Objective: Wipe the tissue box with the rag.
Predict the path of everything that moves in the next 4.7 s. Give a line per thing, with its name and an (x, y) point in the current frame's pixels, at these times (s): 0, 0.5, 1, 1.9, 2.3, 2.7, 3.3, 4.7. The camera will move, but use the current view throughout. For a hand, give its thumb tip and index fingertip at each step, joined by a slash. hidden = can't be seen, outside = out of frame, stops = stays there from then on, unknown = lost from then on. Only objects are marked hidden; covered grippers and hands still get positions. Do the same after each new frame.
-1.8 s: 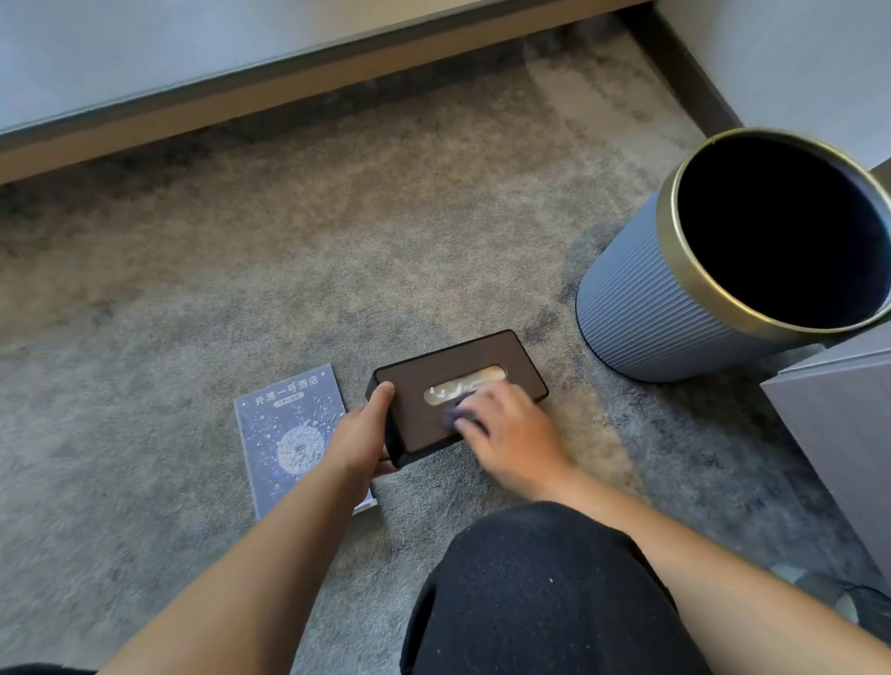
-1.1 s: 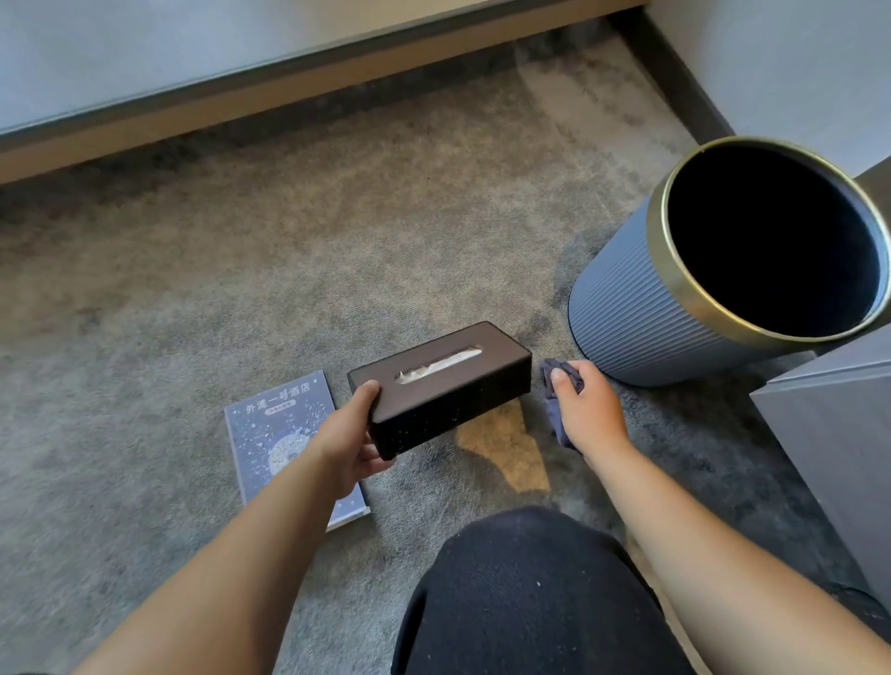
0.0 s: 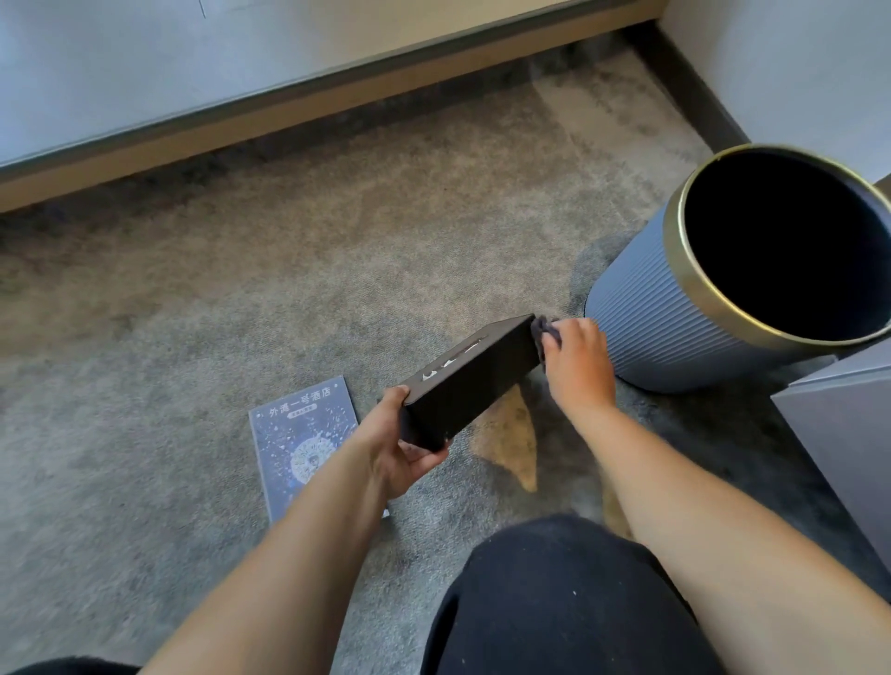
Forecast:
dark blue-gray rag: (544, 334) (430, 461) (568, 364) hidden hidden hidden hidden hidden
left hand: (416, 387)/(424, 419) (416, 388)/(447, 427) (410, 388)/(419, 423) unknown
right hand: (549, 333)/(558, 330) (438, 461)/(431, 462) (569, 359)/(573, 361) unknown

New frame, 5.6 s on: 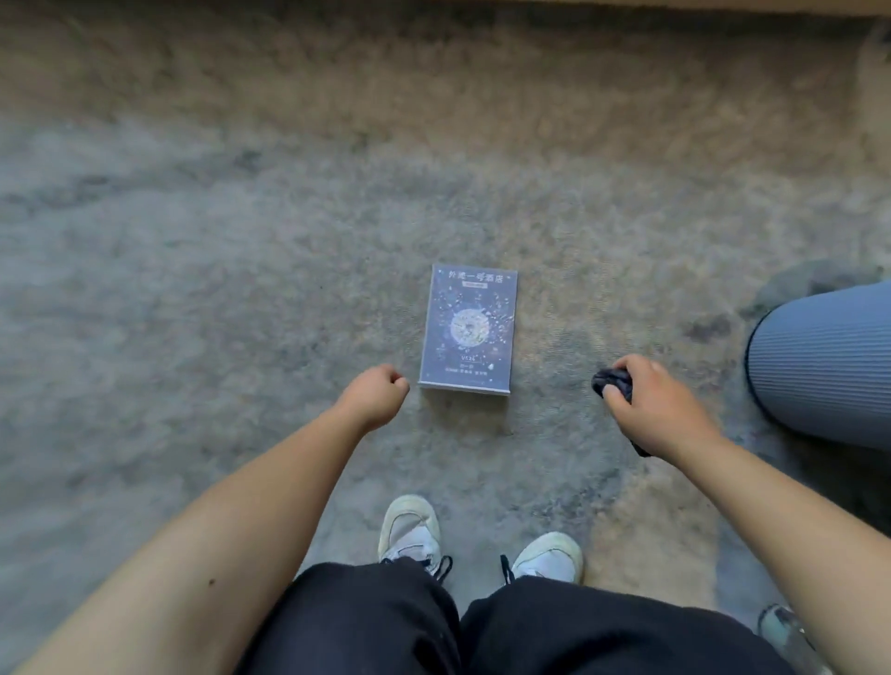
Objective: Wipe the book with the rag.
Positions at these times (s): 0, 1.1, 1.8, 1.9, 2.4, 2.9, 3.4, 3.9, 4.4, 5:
dark blue-gray rag: (613, 385) (580, 306) (487, 260) (491, 269) (547, 277) (507, 298) (539, 299) (529, 330) (516, 318) (537, 359)
blue book-like acrylic sign: (469, 328) (490, 323) (496, 330) stops
left hand: (399, 383)/(398, 396) (459, 327)/(469, 328) (465, 325)/(475, 330) (466, 327)/(475, 331) (463, 331)/(473, 333) (461, 329)/(471, 333) (462, 331)/(473, 336) (459, 335)/(471, 337) stops
right hand: (608, 386)/(614, 377) (578, 295)/(573, 285) (493, 269)/(493, 260) (499, 276)/(497, 270) (550, 277)/(550, 272) (518, 306)/(511, 299) (541, 301)/(539, 295) (536, 337)/(527, 328) (517, 325)/(513, 318) (542, 364)/(540, 358)

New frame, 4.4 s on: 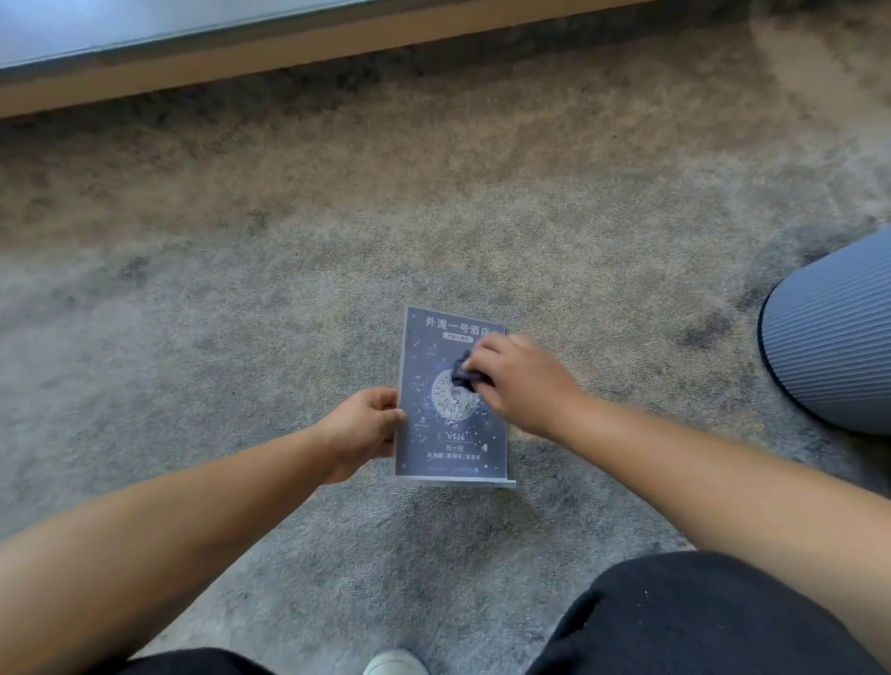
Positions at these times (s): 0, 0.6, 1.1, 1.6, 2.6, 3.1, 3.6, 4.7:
dark blue-gray rag: (466, 373) (511, 418) (412, 423) (511, 434) (523, 462) (406, 467) (529, 472) outside
blue book-like acrylic sign: (452, 398) (455, 396) (458, 374) (456, 397) (458, 400) (456, 392) (457, 403) (755, 98)
left hand: (403, 417)/(423, 413) (404, 419)/(425, 413) (412, 385)/(435, 406) (405, 389)/(426, 406) (406, 398)/(423, 413) (405, 399)/(421, 414) (406, 401)/(421, 416) (565, 57)/(600, 122)
right hand: (468, 381)/(464, 373) (518, 423)/(515, 415) (422, 436)/(418, 429) (519, 436)/(515, 430) (526, 470)/(522, 462) (419, 472)/(414, 463) (543, 484)/(525, 483) outside

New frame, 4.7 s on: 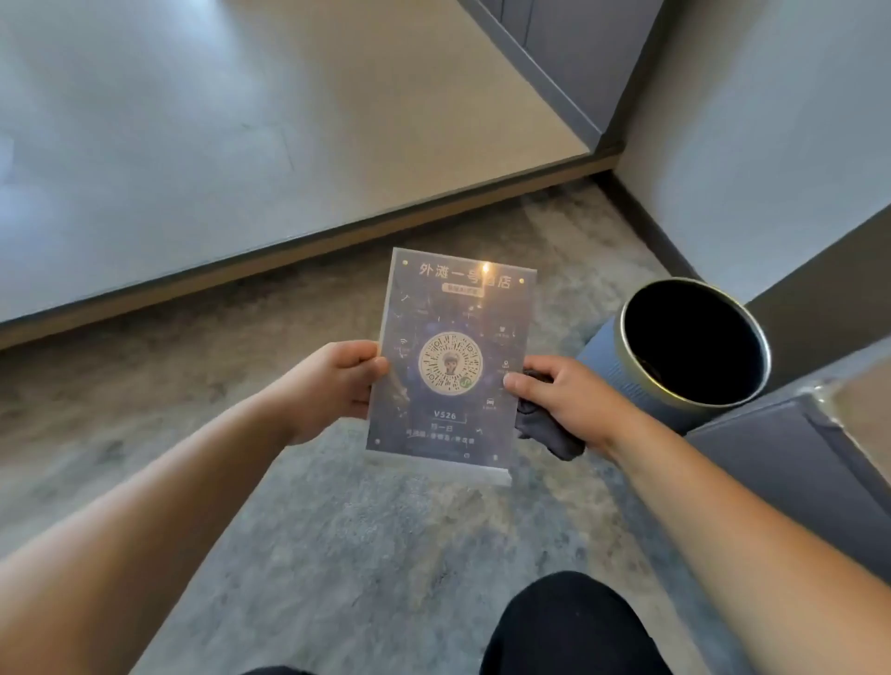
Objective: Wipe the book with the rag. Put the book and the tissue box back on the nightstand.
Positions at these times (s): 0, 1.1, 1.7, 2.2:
dark blue-gray rag: (547, 429) hidden outside outside
blue book-like acrylic sign: (450, 363) outside outside outside
left hand: (389, 361)/(407, 373) outside outside outside

